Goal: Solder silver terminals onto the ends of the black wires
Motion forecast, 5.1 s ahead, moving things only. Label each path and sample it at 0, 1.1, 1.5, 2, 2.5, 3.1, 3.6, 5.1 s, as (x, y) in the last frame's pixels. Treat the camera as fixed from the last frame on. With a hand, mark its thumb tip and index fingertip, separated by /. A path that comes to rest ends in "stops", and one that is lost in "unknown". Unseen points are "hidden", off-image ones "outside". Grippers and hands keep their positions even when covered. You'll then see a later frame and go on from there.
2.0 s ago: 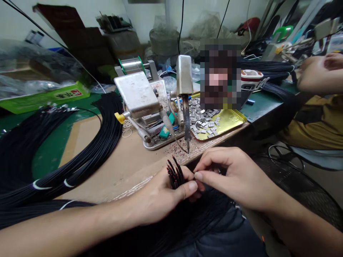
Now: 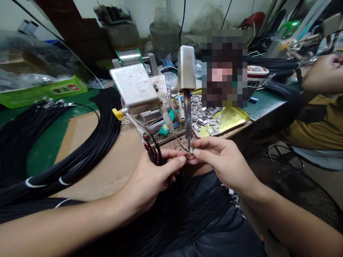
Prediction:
bunch of black wires: (155, 155) (155, 153) (154, 153) (155, 154) (155, 155) (154, 155) (169, 170) (167, 171)
left hand: (191, 158)/(187, 158) (189, 158)/(186, 158) (189, 158)/(185, 158) (190, 160)/(187, 158) (190, 159)/(187, 159) (190, 160)/(187, 160) (200, 176)/(198, 180) (201, 176)/(196, 183)
right hand: (191, 152)/(191, 147) (191, 153)/(195, 147) (190, 154)/(196, 148) (190, 158)/(197, 153) (189, 159)/(198, 153) (191, 158)/(198, 156) (203, 168)/(205, 170) (203, 172)/(209, 175)

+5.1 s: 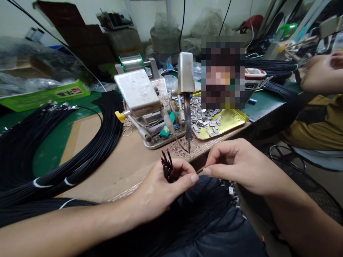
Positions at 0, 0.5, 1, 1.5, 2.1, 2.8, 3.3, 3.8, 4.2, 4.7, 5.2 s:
bunch of black wires: (169, 171) (168, 167) (165, 164) (165, 164) (160, 156) (157, 154) stops
small silver terminal: hidden hidden hidden (202, 134) (215, 128) (192, 151) (192, 151) (192, 151) (191, 152) (190, 155) (191, 155)
left hand: (201, 176)/(196, 183) (200, 174)/(196, 175) (194, 172)/(196, 165) (194, 170)/(196, 164) (188, 163)/(188, 157) (188, 155)/(188, 160) (189, 155)/(189, 158) (189, 155)/(187, 160) (189, 156)/(187, 159) (191, 159)/(187, 160) (191, 159)/(188, 159)
right hand: (203, 172)/(209, 175) (213, 130)/(208, 129) (207, 135)/(206, 136) (206, 139)/(201, 135) (216, 126)/(216, 126) (192, 152)/(195, 147) (191, 153)/(195, 148) (192, 152)/(195, 148) (191, 153)/(195, 149) (190, 159)/(196, 152) (190, 160)/(196, 153)

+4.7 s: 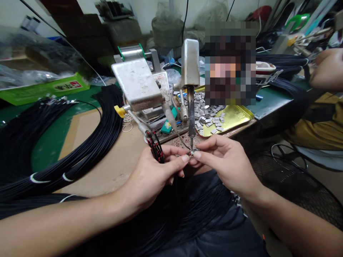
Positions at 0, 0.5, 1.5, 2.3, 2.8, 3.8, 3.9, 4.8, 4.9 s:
bunch of black wires: (158, 152) (158, 152) (173, 167) (168, 165) (169, 168) (161, 156) (159, 153) stops
small silver terminal: (193, 153) (193, 153) (212, 162) hidden hidden hidden hidden hidden hidden
small silver terminal: hidden hidden hidden hidden hidden (210, 136) (200, 143) (194, 148) (194, 148)
left hand: (194, 156)/(189, 157) (194, 156)/(190, 157) (203, 170)/(203, 172) (204, 167)/(200, 180) (205, 172)/(200, 186) (195, 160)/(192, 156) (191, 156)/(190, 153) stops
right hand: (193, 157)/(199, 150) (193, 158)/(199, 151) (210, 159)/(213, 161) (201, 162)/(200, 164) (196, 168)/(201, 170) (210, 136)/(210, 134) (202, 142)/(206, 140) (192, 151)/(198, 145) (192, 153)/(198, 146)

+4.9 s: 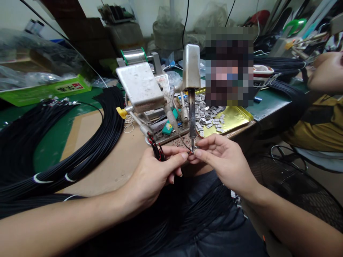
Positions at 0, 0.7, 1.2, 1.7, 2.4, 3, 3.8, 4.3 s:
bunch of black wires: (159, 152) (158, 152) (159, 153) (159, 153) (159, 155) (175, 172) (186, 183) (179, 175)
left hand: (193, 154)/(191, 156) (193, 154)/(191, 156) (193, 155)/(191, 157) (194, 155)/(191, 157) (194, 156)/(190, 158) (209, 174)/(208, 188) (211, 195)/(209, 205) (214, 193)/(200, 195)
right hand: (193, 154)/(198, 147) (193, 155)/(199, 146) (193, 156)/(199, 150) (193, 159)/(199, 151) (193, 158)/(199, 154) (232, 133)/(230, 136) (229, 122)/(227, 124) (202, 182)/(202, 181)

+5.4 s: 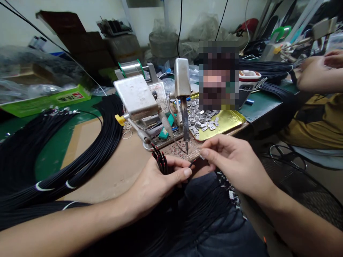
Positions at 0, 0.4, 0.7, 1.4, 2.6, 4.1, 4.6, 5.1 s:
bunch of black wires: (162, 164) (155, 157) (155, 156) (155, 155) (155, 155) (154, 156) stops
small silver terminal: (200, 151) (191, 150) (190, 152) (190, 153) (190, 152) (189, 156) stops
left hand: (197, 170)/(193, 172) (190, 160)/(188, 159) (189, 160)/(189, 160) (188, 158)/(187, 159) (188, 159)/(187, 160) (190, 160)/(186, 161) (189, 161)/(186, 161) (192, 163)/(189, 163)
right hand: (198, 153)/(200, 153) (193, 153)/(194, 146) (190, 157)/(193, 149) (190, 157)/(192, 149) (189, 156)/(192, 148) (189, 160)/(195, 156) stops

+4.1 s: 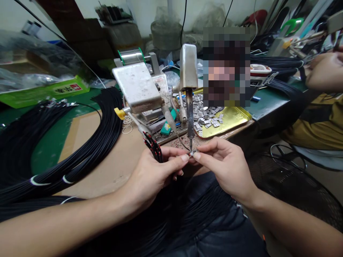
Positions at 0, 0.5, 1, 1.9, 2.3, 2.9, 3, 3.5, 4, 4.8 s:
bunch of black wires: (156, 152) (156, 152) (158, 153) (180, 175) (178, 174) (173, 170) (173, 170) (171, 170) (167, 167) (168, 172)
left hand: (194, 158)/(190, 158) (193, 158)/(190, 158) (196, 160)/(192, 160) (207, 182)/(205, 191) (206, 183)/(202, 193) (201, 174)/(197, 178) (202, 177)/(198, 180) (201, 176)/(199, 175) (198, 176)/(192, 178) (201, 180)/(196, 184)
right hand: (194, 157)/(199, 153) (191, 159)/(198, 153) (192, 159)/(199, 156) (196, 164)/(198, 172) (199, 174)/(199, 175) (203, 172)/(210, 171) (201, 174)/(208, 171) (196, 171)/(205, 168) (211, 173)/(224, 176) (199, 177)/(206, 176)

